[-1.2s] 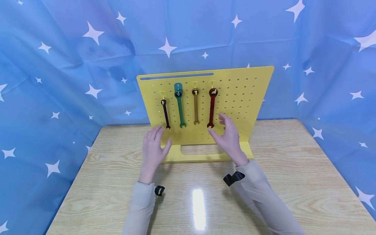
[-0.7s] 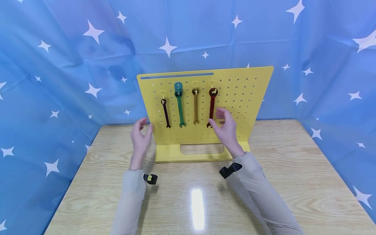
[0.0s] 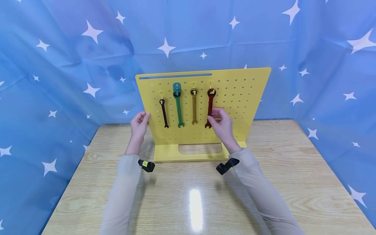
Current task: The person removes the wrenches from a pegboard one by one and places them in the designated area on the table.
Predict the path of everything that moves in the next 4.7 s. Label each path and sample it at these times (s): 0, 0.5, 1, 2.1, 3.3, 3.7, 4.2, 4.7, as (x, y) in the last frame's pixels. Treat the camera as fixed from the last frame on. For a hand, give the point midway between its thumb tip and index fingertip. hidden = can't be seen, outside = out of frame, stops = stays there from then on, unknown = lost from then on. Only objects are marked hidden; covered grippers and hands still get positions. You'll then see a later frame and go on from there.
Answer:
red wrench: (210, 108) (209, 110) (209, 112) (211, 118) (212, 117) (217, 120) (232, 124) (243, 127)
right hand: (214, 113) (213, 115) (214, 117) (214, 124) (216, 121) (221, 123) (236, 129) (247, 131)

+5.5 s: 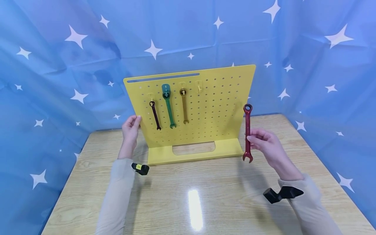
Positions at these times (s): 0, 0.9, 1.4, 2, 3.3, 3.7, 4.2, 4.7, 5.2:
red wrench: (248, 133) (259, 152) (260, 157) (260, 160) stops
right hand: (252, 136) (263, 155) (266, 160) (267, 162) (263, 152) (256, 140) (245, 132) (235, 128) (223, 123)

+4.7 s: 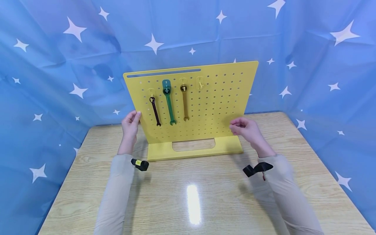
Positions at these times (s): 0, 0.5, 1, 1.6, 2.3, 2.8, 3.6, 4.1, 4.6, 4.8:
gold wrench: (185, 103) (185, 103) (185, 103) (185, 103) (185, 103) (183, 105) (184, 111) stops
right hand: (235, 126) (224, 120) (212, 116) (198, 110) (191, 106) (188, 106) (188, 111) stops

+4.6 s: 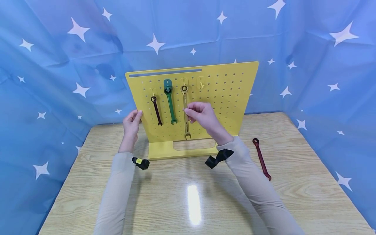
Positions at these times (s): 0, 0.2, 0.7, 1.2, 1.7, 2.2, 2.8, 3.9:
gold wrench: (186, 112) (185, 112) (190, 113) (199, 114) (208, 117) (222, 119) (234, 124) (260, 134)
right hand: (190, 111) (189, 111) (193, 112) (202, 113) (212, 116) (226, 119) (239, 122) (264, 133)

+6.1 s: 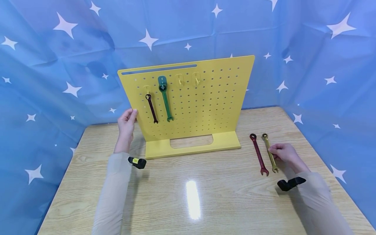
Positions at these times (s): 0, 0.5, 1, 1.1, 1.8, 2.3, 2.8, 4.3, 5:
right hand: (274, 151) (274, 153) (270, 138) (269, 137) (255, 127) (242, 123) (230, 120) (186, 111) (173, 105)

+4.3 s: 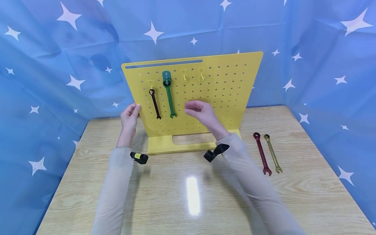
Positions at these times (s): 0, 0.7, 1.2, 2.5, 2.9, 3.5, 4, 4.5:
teal wrench: (170, 99) (170, 99) (169, 102) (171, 110) (170, 109) (178, 109) (193, 113) (212, 113)
right hand: (190, 107) (177, 101) (173, 103) (173, 110) (173, 109) (180, 111) (196, 114) (215, 115)

